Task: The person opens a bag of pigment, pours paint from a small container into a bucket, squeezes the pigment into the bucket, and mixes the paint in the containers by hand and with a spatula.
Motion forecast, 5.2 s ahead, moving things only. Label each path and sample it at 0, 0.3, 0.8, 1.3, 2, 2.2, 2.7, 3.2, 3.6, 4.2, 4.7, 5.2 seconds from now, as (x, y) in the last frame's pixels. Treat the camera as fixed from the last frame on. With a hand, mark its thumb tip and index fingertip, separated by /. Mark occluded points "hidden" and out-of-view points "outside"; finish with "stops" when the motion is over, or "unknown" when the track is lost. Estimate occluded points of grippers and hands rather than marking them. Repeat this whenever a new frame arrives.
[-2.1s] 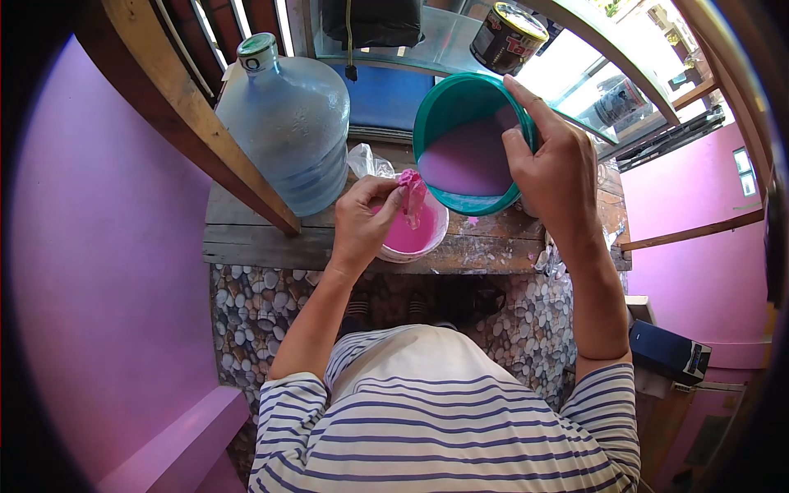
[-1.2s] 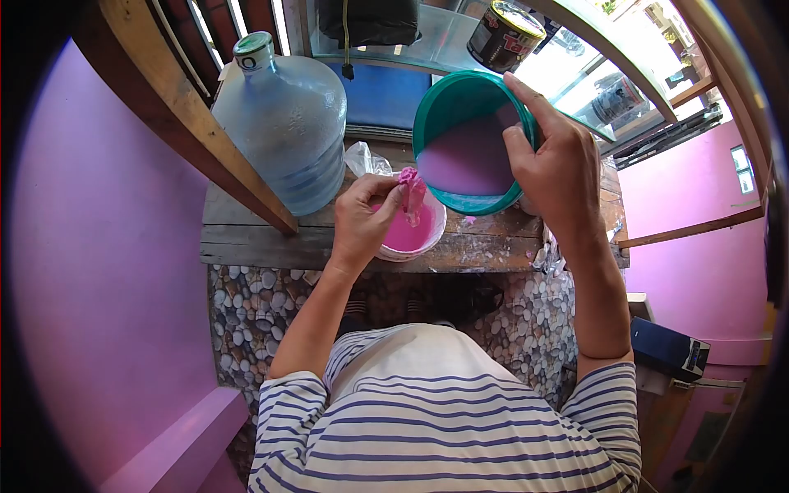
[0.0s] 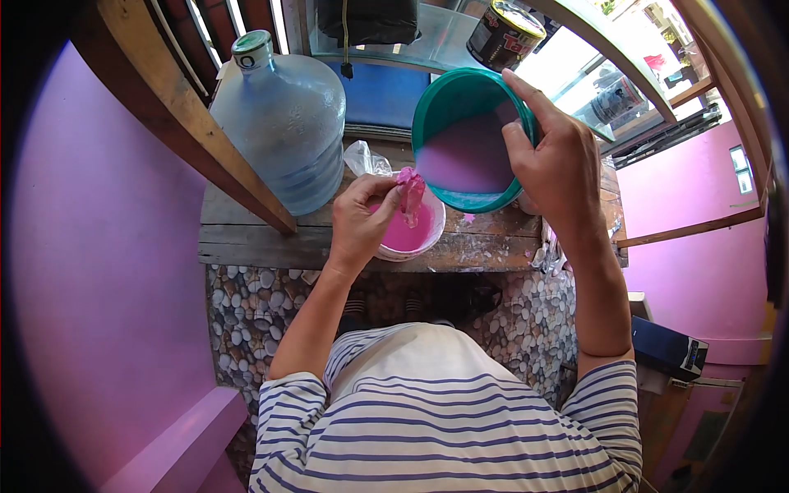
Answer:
small teal paint bucket: (472, 141) (473, 140) (473, 137) (470, 135) (506, 202) (504, 220) (512, 224) (529, 229) stops
plastic bag of pink pigment: (411, 192) (411, 192) (411, 190) (409, 187) (395, 149) (412, 140) (474, 151) (510, 165) (516, 182) (536, 184) (562, 181) (547, 182)
left hand: (401, 191)/(399, 185) (401, 190)/(399, 185) (400, 188)/(399, 183) (398, 185)/(397, 181) (385, 140)/(387, 136) (400, 127)/(403, 125) (463, 144)/(464, 138) (499, 161)/(499, 155) (502, 170)/(500, 165) (514, 176)/(511, 167) (497, 187)/(495, 171) (515, 196)/(515, 181)
right hand: (515, 124)/(514, 81) (514, 121)/(513, 80) (514, 120)/(512, 79) (511, 117)/(510, 77) (538, 203)/(542, 192) (528, 225)/(533, 218) (534, 232)/(539, 233) (521, 181)/(526, 175) (534, 187)/(535, 183) (555, 184)/(555, 177) (585, 175)/(585, 169) (581, 171)/(580, 167)

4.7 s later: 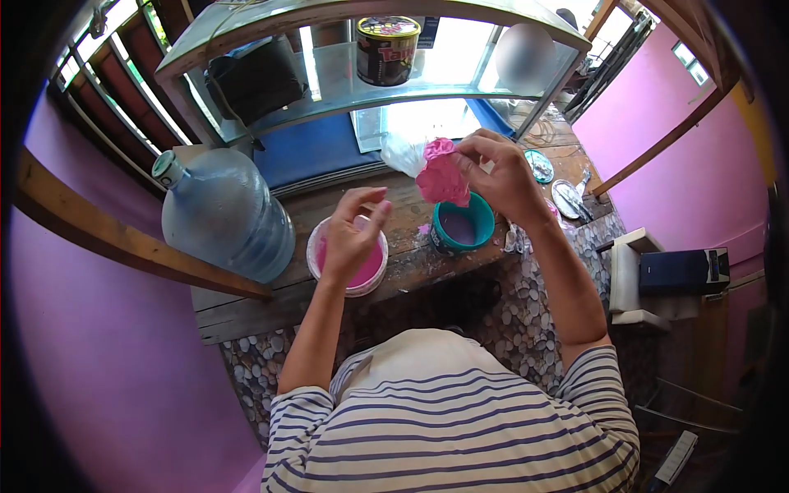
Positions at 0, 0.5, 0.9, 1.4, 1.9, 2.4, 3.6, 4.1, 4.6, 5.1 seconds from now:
plastic bag of pink pigment: (440, 174) (429, 181) (425, 178) (427, 187) (438, 212) (443, 213) (451, 209) (448, 211) (456, 213) (447, 219)
left hand: (386, 205)/(383, 191) (413, 204)/(407, 191) (410, 208)/(411, 186) (405, 214)/(413, 194) (425, 214)/(427, 213) (419, 216)/(419, 215) (442, 222)/(444, 205) (429, 211)/(426, 201) (435, 214)/(437, 201) (434, 212)/(432, 208)
right hand: (462, 156)/(460, 150) (449, 156)/(449, 152) (448, 149)/(446, 144) (446, 165)/(444, 160) (459, 187)/(457, 182) (468, 186)/(467, 182) (470, 190)/(464, 188) (471, 196)/(465, 189) (474, 196)/(471, 191) (465, 201)/(462, 195)

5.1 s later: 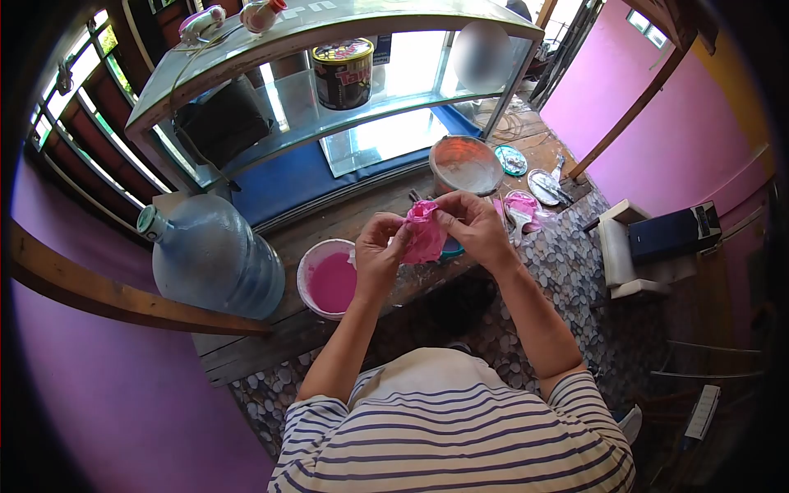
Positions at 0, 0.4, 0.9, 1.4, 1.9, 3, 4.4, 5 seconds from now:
plastic bag of pink pigment: (423, 233) (418, 234) (417, 231) (416, 228) (410, 238) (438, 333) outside outside
left hand: (410, 228)/(407, 225) (412, 225)/(408, 223) (406, 222)/(396, 220) (405, 220)/(391, 208) (400, 226)/(386, 209) (434, 325)/(442, 316) outside outside
right hand: (437, 213)/(434, 207) (431, 219)/(426, 212) (426, 230)/(426, 220) (427, 228)/(428, 222) (422, 226)/(422, 220) (479, 332)/(487, 307) (540, 491)/(544, 481) outside/(539, 491)

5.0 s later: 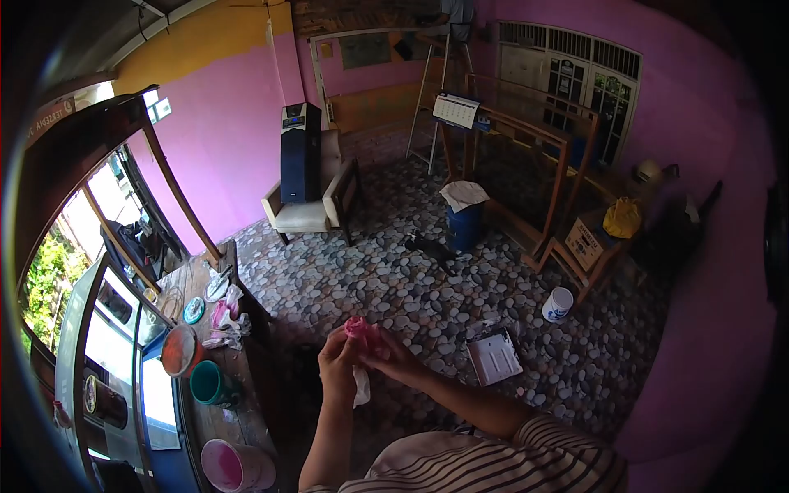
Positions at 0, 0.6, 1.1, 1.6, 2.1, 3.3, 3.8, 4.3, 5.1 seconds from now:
plastic bag of pink pigment: (365, 341) (353, 347) (341, 340) (336, 336) (332, 336) (329, 341) (324, 345) (331, 342) (319, 345)
left hand: (355, 337)/(359, 331) (341, 339)/(346, 331) (328, 335)/(332, 326) (320, 330)/(324, 324) (316, 330)/(320, 325) (315, 338)/(319, 332) (308, 337)/(313, 332) stops
right hand: (366, 350)/(364, 333) (357, 343)/(360, 342) (350, 339)/(342, 331) (351, 329)/(344, 322) (343, 333)/(338, 328) (341, 346)/(337, 338) (349, 341)/(335, 348) (349, 335)/(341, 337) (331, 341)/(326, 337)

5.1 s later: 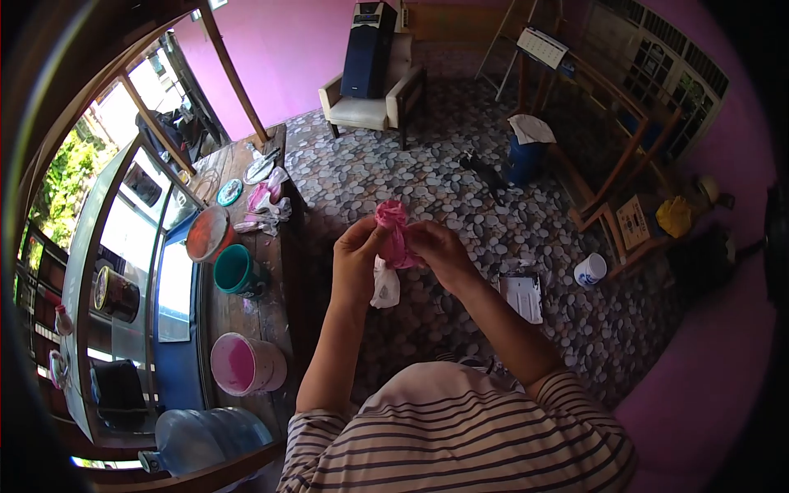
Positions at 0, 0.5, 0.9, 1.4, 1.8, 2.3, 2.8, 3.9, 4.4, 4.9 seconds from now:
plastic bag of pink pigment: (393, 238) (407, 238) (412, 244) (419, 248) (423, 249) (429, 254) (424, 248) (421, 252) (412, 243) (422, 236)
left hand: (386, 226)/(390, 223) (396, 232)/(400, 227) (406, 233)/(413, 231) (406, 235)/(411, 234) (417, 242)/(421, 241) (414, 240)/(418, 236) (411, 237)/(415, 237) (414, 244)/(418, 241) (399, 235)/(409, 235) (416, 240)/(414, 234)
right hand: (408, 236)/(400, 231) (412, 236)/(410, 229) (417, 243)/(415, 239) (416, 258)/(422, 244) (426, 259)/(428, 246) (435, 265)/(433, 245) (438, 260)/(436, 250) (433, 257)/(433, 248) (436, 245)/(435, 237) (434, 232)/(438, 226)

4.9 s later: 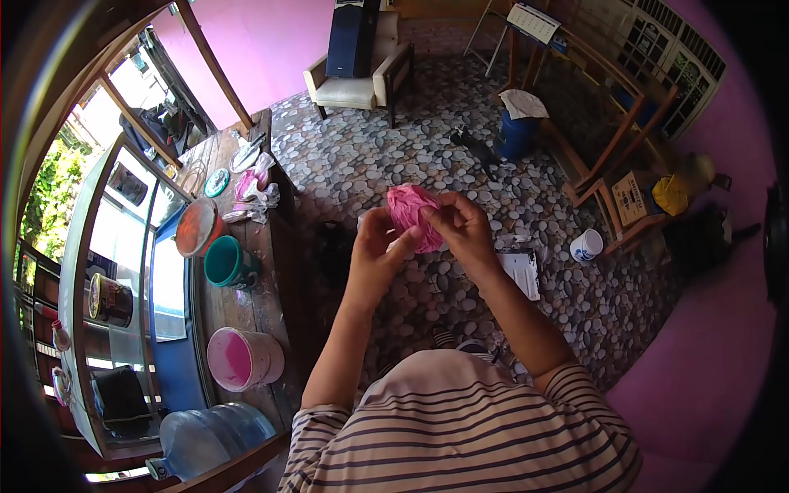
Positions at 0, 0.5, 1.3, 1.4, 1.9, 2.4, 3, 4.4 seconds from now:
plastic bag of pink pigment: (414, 218) (410, 221) (422, 221) (417, 221) (415, 227) (424, 216) (409, 226) (405, 238)
left hand: (407, 223)/(405, 217) (387, 213)/(394, 207) (402, 218)/(405, 214) (399, 216)/(404, 214) (409, 220)/(412, 217) (389, 216)/(392, 210) (402, 231)/(406, 228) (402, 255)/(397, 246)
right hand: (426, 213)/(430, 207) (437, 209)/(435, 209) (447, 201)/(443, 198) (443, 207)/(438, 204) (422, 222)/(422, 216) (433, 206)/(429, 197) (427, 202)/(427, 184) (407, 202)/(397, 182)

